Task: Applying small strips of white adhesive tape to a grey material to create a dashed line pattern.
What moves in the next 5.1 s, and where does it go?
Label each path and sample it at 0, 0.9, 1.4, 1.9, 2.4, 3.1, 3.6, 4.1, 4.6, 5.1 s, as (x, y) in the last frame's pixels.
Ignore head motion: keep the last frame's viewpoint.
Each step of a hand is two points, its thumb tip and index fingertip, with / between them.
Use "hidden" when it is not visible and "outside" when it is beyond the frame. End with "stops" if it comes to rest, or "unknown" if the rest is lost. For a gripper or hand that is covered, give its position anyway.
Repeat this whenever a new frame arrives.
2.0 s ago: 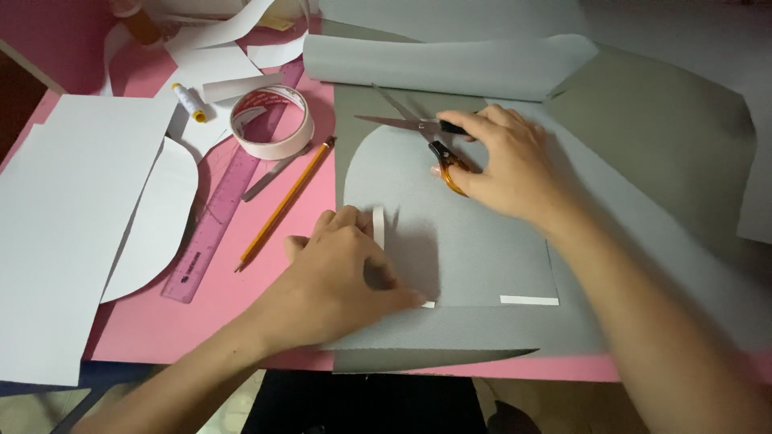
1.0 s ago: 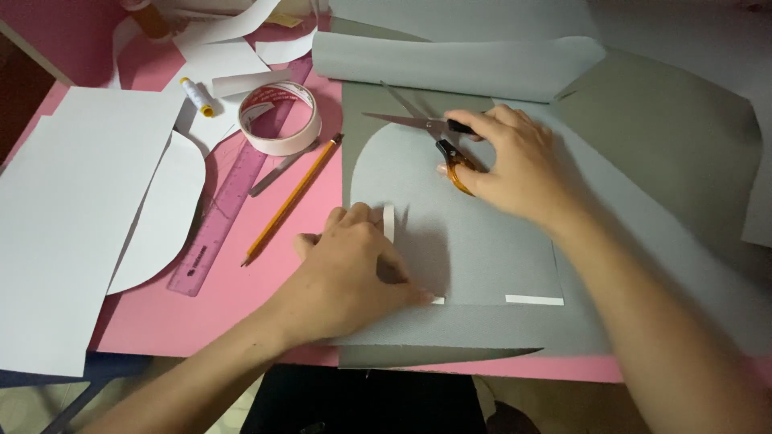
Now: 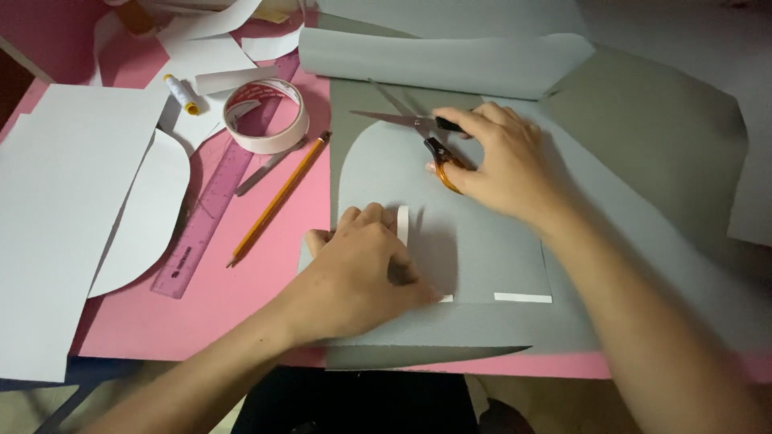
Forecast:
orange-handled scissors: (426, 127) (428, 128) (427, 128) (427, 127) (430, 95) (391, 142) (386, 154) (383, 160) (380, 165) (382, 167)
narrow white tape strip: (442, 298) (431, 300) stops
narrow white tape strip: (403, 224) hidden hidden (425, 214) (370, 76) (291, 58) (312, 79) (317, 85) (305, 86) (303, 85)
left hand: (443, 297)/(416, 304) (437, 303)/(398, 268) (426, 302)/(392, 256) (452, 296)/(440, 271) (356, 94)/(344, 65) (293, 63)/(287, 74) (305, 74)/outside (304, 83)/(262, 43) (300, 79)/(248, 48) (292, 77)/(223, 67)
right hand: (438, 167)/(436, 116) (438, 169)/(437, 120) (445, 171)/(438, 117) (447, 170)/(436, 116) (437, 142)/(445, 83) (401, 193)/(389, 140) (393, 202)/(378, 151) (388, 209)/(377, 156) (378, 210)/(366, 167) (383, 218)/(368, 171)

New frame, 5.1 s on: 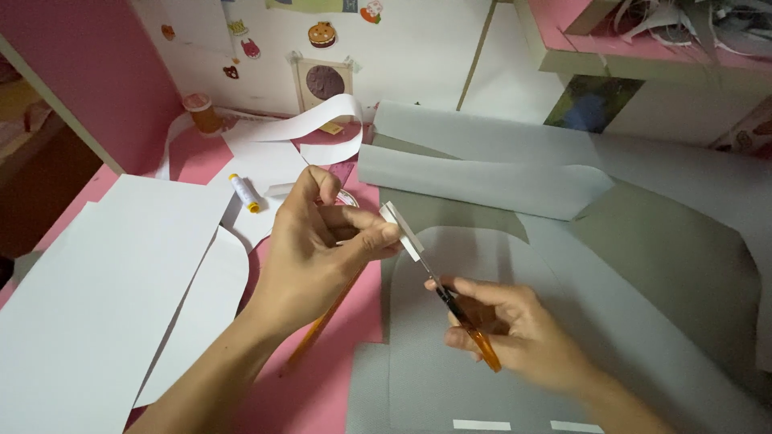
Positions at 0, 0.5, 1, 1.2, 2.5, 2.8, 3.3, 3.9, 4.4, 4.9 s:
orange-handled scissors: (440, 288) (441, 285) (450, 270) (447, 277) (477, 240) (478, 241) (478, 242) (473, 241) stops
narrow white tape strip: (405, 227) (402, 228) (410, 234) (418, 261) (398, 424) (398, 415) (398, 401) (398, 396) stops
narrow white tape strip: (399, 234) (396, 237) (382, 203) (384, 191) (440, 336) (444, 330) (420, 295) (418, 299) (411, 291) (403, 281)
left hand: (392, 227)/(330, 213) (390, 229)/(336, 211) (388, 224)/(389, 202) (392, 252)/(406, 244) (402, 423)/(393, 403) (398, 386)/(417, 356) (397, 365)/(401, 331) (410, 402)/(390, 363) (401, 405)/(385, 339) (400, 399)/(390, 344)
right hand: (442, 341)/(424, 289) (448, 332)/(437, 279) (473, 301)/(458, 256) (470, 307)/(452, 262) (489, 276)/(489, 229) (498, 280)/(491, 228) (498, 281)/(491, 233) (488, 291)/(486, 232) (484, 295)/(482, 237) (486, 295)/(481, 239)

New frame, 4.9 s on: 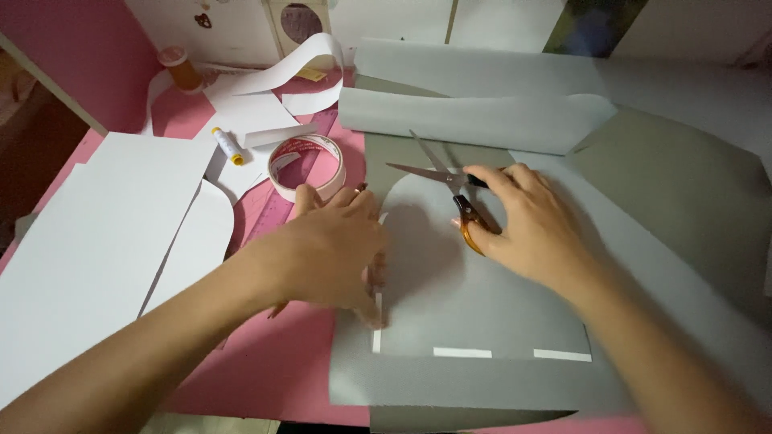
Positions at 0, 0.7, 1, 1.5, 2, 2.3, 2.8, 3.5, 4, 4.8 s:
orange-handled scissors: (455, 182) (456, 181) (457, 183) (454, 182) (456, 182) (454, 182) (456, 182) (456, 182) (454, 185) (502, 167)
roll of white tape: (306, 168) (306, 168) (306, 168) (306, 168) (306, 168) (306, 168) (306, 168) (306, 168) (306, 168) (414, 222)
narrow white tape strip: (384, 219) (376, 230) (370, 209) (369, 238) (369, 234) (371, 237) (369, 237) (369, 237) (368, 246) (368, 246)
left hand: (382, 331)/(373, 282) (380, 329)/(395, 245) (378, 233)/(386, 196) (369, 247)/(385, 222) (378, 257)/(385, 227) (372, 259)/(399, 213) (380, 252)/(396, 206) (373, 218)/(383, 214) (361, 208)/(387, 207) (373, 181)/(386, 217)
right hand: (473, 231)/(467, 174) (463, 222)/(467, 172) (465, 225)/(467, 173) (466, 226)/(463, 171) (466, 225)/(463, 171) (464, 226)/(463, 171) (464, 226)/(466, 171) (464, 225)/(463, 171) (463, 226)/(463, 173) (469, 216)/(490, 150)

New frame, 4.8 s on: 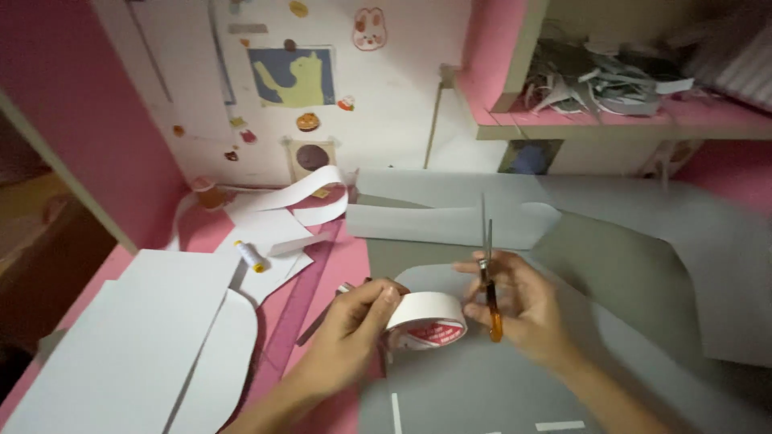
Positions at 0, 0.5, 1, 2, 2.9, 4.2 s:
orange-handled scissors: (487, 271) (469, 286) (474, 281) (478, 275) (458, 307) (460, 306)
roll of white tape: (426, 321) (429, 315) (438, 312) (393, 278) (385, 293) (389, 305)
left hand: (395, 291)/(405, 319) (425, 326)/(420, 293) (398, 307)/(417, 283) (408, 314)/(387, 252) (397, 319)/(408, 265) (393, 317)/(406, 270)
right hand: (467, 311)/(477, 259) (456, 328)/(459, 285) (459, 319)/(462, 273) (466, 303)/(470, 277) (478, 319)/(456, 296) (459, 353)/(454, 299)

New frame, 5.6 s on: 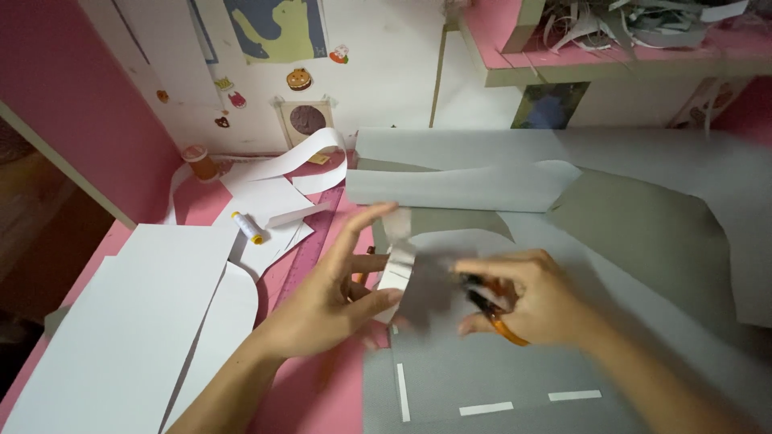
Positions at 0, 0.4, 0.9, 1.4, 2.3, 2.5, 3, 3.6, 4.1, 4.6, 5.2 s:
orange-handled scissors: (464, 285) (478, 244) (469, 259) (436, 288) (436, 293) (434, 291) (434, 291) (469, 246) (489, 236) (493, 256) (587, 185)
roll of white tape: (390, 285) (318, 212) (323, 233) stops
wide white tape piece: (397, 224) (332, 164) (352, 222) (382, 238) (392, 246) (393, 247) (388, 246) (361, 230) (441, 124) (493, 132) (571, 263)
narrow white tape strip: hidden hidden hidden hidden hidden hidden (404, 242) (453, 202) (458, 206) (576, 263) (600, 345)
left hand: (395, 297)/(398, 209) (315, 219)/(322, 161) (351, 228)/(352, 200) (374, 253)/(309, 191) (386, 256)/(332, 205) (386, 258)/(332, 205) (386, 257)/(332, 200) (340, 215)/(362, 190) (453, 198)/(460, 184) (530, 245)/(527, 226) (597, 361)/(576, 328)
right hand: (460, 338)/(451, 269) (464, 284)/(481, 249) (449, 298)/(457, 257) (425, 339)/(423, 302) (416, 343)/(424, 305) (414, 336)/(417, 301) (416, 332)/(436, 311) (445, 293)/(473, 243) (474, 265)/(496, 227) (493, 278)/(486, 240) (568, 207)/(601, 181)

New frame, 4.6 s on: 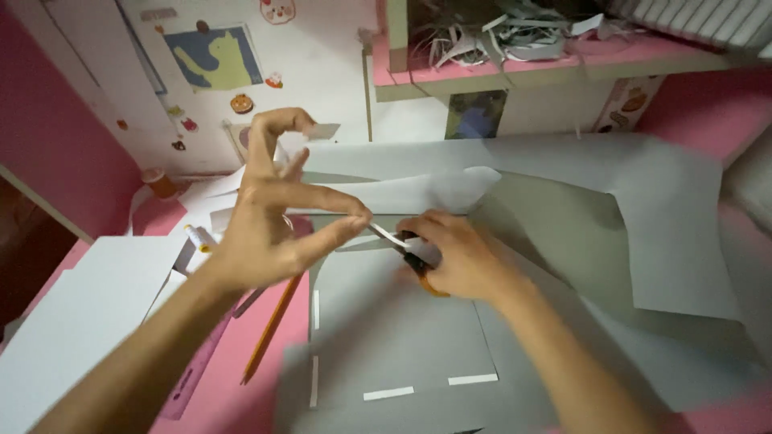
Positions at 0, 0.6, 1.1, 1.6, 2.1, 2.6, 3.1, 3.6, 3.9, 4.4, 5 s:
orange-handled scissors: (407, 250) (504, 184) (499, 182) (496, 182) (496, 181) (483, 179) (391, 249) (385, 248) (381, 248) stops
wide white tape piece: (321, 131) (470, 252) (466, 253) (473, 247) (462, 238) (413, 213) (333, 184) (355, 203) (352, 202) stops
narrow white tape strip: (386, 234) (488, 324) (486, 320) (485, 321) (484, 320) (480, 320) hidden hidden hidden hidden hidden
left hand: (366, 224)/(367, 209) (490, 340)/(476, 312) (490, 333)/(475, 308) (488, 336)/(470, 306) (486, 319)/(470, 296) (408, 223)/(395, 179) (325, 191)/(294, 161) (346, 206)/(327, 177) (343, 205)/(325, 177) (343, 203)/(326, 178) (339, 201)/(330, 186)
right hand: (406, 269)/(400, 235) (489, 204)/(517, 180) (487, 209)/(513, 181) (489, 216)/(510, 183) (486, 212)/(511, 184) (466, 198)/(495, 172) (371, 275)/(380, 247) (365, 274)/(373, 260) (356, 275)/(371, 262) (360, 276)/(376, 266) (352, 281)/(380, 272)

